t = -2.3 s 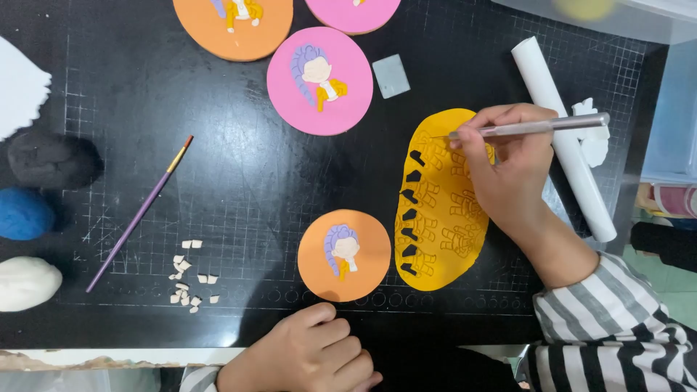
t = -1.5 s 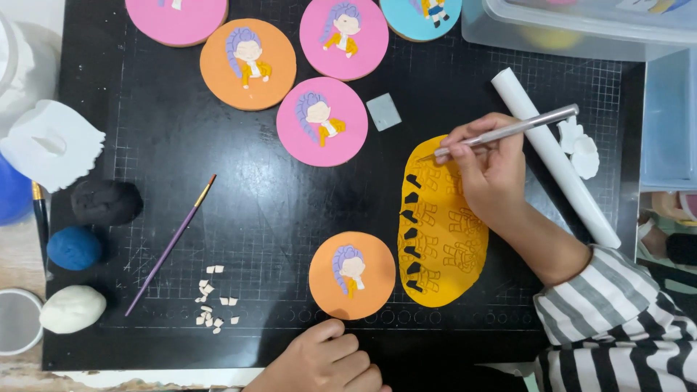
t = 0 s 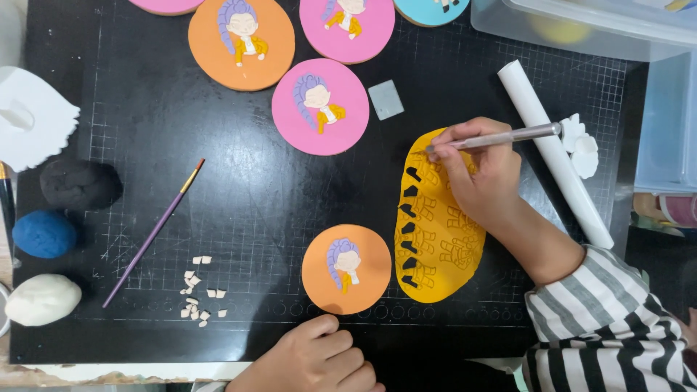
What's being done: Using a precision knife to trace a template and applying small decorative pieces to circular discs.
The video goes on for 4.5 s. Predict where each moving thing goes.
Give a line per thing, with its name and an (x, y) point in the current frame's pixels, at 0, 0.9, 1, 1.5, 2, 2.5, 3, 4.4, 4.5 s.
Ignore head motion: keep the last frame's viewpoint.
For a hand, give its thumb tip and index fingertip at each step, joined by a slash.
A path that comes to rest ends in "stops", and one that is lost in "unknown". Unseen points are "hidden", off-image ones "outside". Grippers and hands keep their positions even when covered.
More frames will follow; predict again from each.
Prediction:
right hand: (438, 143)/(450, 133) (444, 139)/(460, 121) (445, 138)/(462, 122) (445, 139)/(461, 132) (449, 141)/(470, 134) (464, 143)/(471, 97) (467, 137)/(477, 125) (462, 146)/(478, 136) (461, 147)/(476, 137)

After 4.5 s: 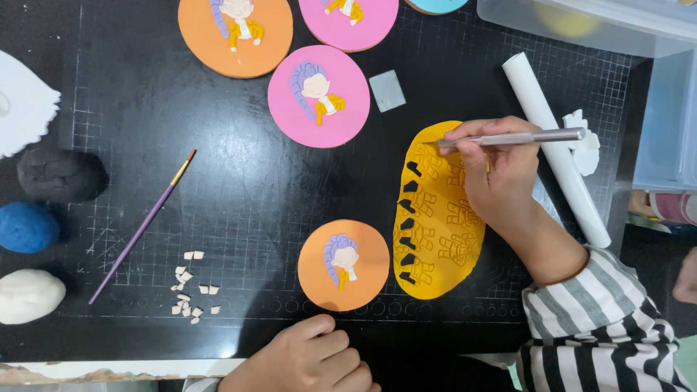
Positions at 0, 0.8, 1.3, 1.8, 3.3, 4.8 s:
silver precision craft knife: (506, 138) (508, 143) (512, 135) (489, 138) (474, 150) (478, 160)
right hand: (463, 142)/(480, 131) (462, 144)/(480, 135) (461, 140)/(484, 126) (437, 144)/(459, 129) (425, 156)/(439, 136) (444, 162)/(454, 117)

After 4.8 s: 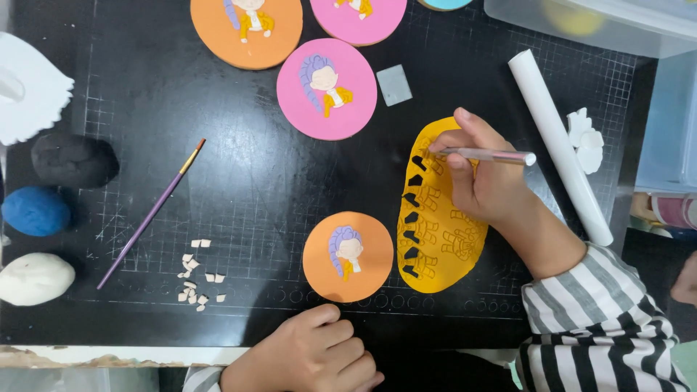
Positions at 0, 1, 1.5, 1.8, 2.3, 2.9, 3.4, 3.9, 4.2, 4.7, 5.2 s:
silver precision craft knife: (482, 155) (527, 124) (521, 125) (529, 123) (526, 119) (521, 115) (518, 114) (521, 113) (521, 117) (537, 115) (553, 125)
small yellow clay jacket piece: hidden hidden hidden hidden hidden hidden hidden (423, 146) (424, 156) (412, 197) (398, 241)
left hand: (390, 367)/(344, 368) (381, 364)/(344, 363) (382, 367)/(346, 363) (382, 367)/(346, 363) (382, 367)/(346, 364) outside (425, 138)/(425, 120) (420, 137)/(415, 128) (419, 145)/(413, 138) (381, 280)/(367, 277) (349, 268)/(368, 262)
right hand: (449, 157)/(459, 112) (496, 126)/(505, 112) (488, 127)/(498, 111) (499, 126)/(510, 112) (500, 124)/(509, 103) (499, 118)/(502, 97) (498, 116)/(502, 94) (501, 114)/(504, 95) (503, 118)/(506, 99) (519, 114)/(524, 96) (532, 122)/(538, 105)

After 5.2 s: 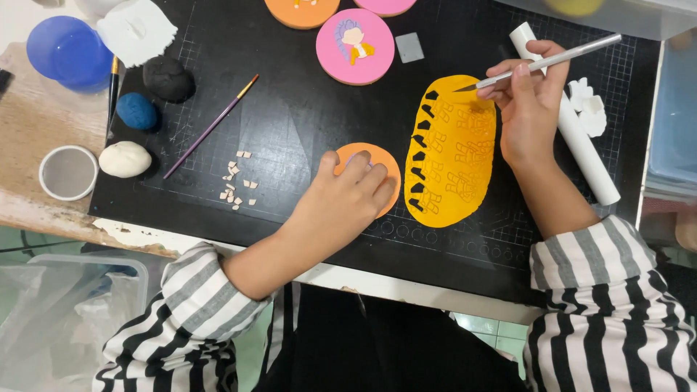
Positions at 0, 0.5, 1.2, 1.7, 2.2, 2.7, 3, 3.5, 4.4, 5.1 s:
silver precision craft knife: (539, 64) (446, 200) (425, 203) (414, 202) (412, 204) (416, 209) (422, 209) (420, 211) (456, 213) (451, 228)
small yellow clay jacket piece: (404, 157) (388, 191) (384, 185) (373, 185) stops
left hand: (362, 187)/(378, 180) (368, 216)/(349, 165) (373, 225)/(348, 173) (372, 225)/(348, 174) (378, 228)/(354, 188) (376, 228)/(347, 187) (375, 228)/(347, 187) (375, 229)/(347, 190) (372, 227)/(348, 181) (372, 226)/(348, 176)
right hand: (520, 62)/(526, 50) (424, 200)/(406, 184) (392, 201)/(394, 185) (380, 204)/(381, 186) (377, 206)/(378, 185) (379, 217)/(376, 191) (384, 221)/(379, 187) (384, 228)/(374, 190) (430, 201)/(424, 189) (414, 228)/(424, 222)

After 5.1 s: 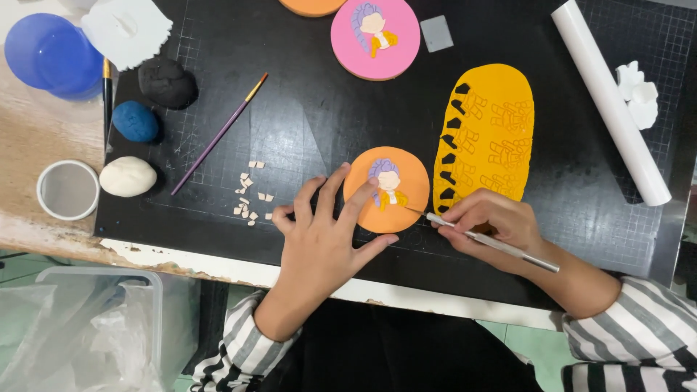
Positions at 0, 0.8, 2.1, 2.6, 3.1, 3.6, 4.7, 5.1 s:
silver precision craft knife: (485, 240) (482, 240) (491, 274) (493, 273) (442, 235) (448, 229) (463, 207) (488, 198)
left hand: (398, 238)/(371, 186) (396, 236)/(372, 186) (409, 255)/(400, 256) (356, 240)/(334, 253) (353, 237)/(331, 255) (340, 239)/(340, 238) (246, 274)/(247, 278) (218, 202)/(235, 204)
right hand: (443, 239)/(454, 233) (441, 238)/(456, 235) (445, 283)/(456, 275) (460, 303)/(452, 245) (407, 266)/(420, 222) (416, 240)/(427, 219) (450, 197)/(436, 184) (469, 180)/(473, 170)

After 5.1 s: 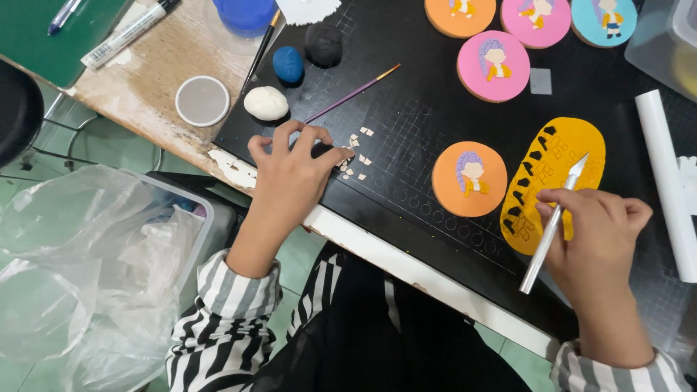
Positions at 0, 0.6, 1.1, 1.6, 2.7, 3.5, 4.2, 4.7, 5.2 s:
silver precision craft knife: (554, 223) (558, 220) (565, 218) (576, 219) (584, 242) (606, 231) (623, 193) (623, 162) hidden
tiny beige clay piece: hidden hidden hidden (347, 154) (444, 220) (439, 218) (442, 216) (440, 224) (436, 234)
purple paintbrush: (346, 98) (346, 98) (346, 98) (346, 98) (346, 98) (346, 98) (346, 98) (346, 98) (326, 31)
left hand: (333, 148)/(348, 154) (338, 144)/(340, 154) (340, 147)/(336, 154) (335, 140)/(334, 150) (436, 214)/(435, 212) (431, 212)/(432, 209) (433, 212)/(433, 210) (436, 219)/(431, 217) (429, 230)/(432, 224)
right hand: (541, 204)/(546, 196) (543, 204)/(547, 199) (548, 203)/(555, 198) (553, 206)/(562, 200) (593, 255)/(597, 242) (606, 194)/(620, 188) (613, 179)/(623, 196) (418, 107)/(408, 92) (355, 56)/(352, 55)

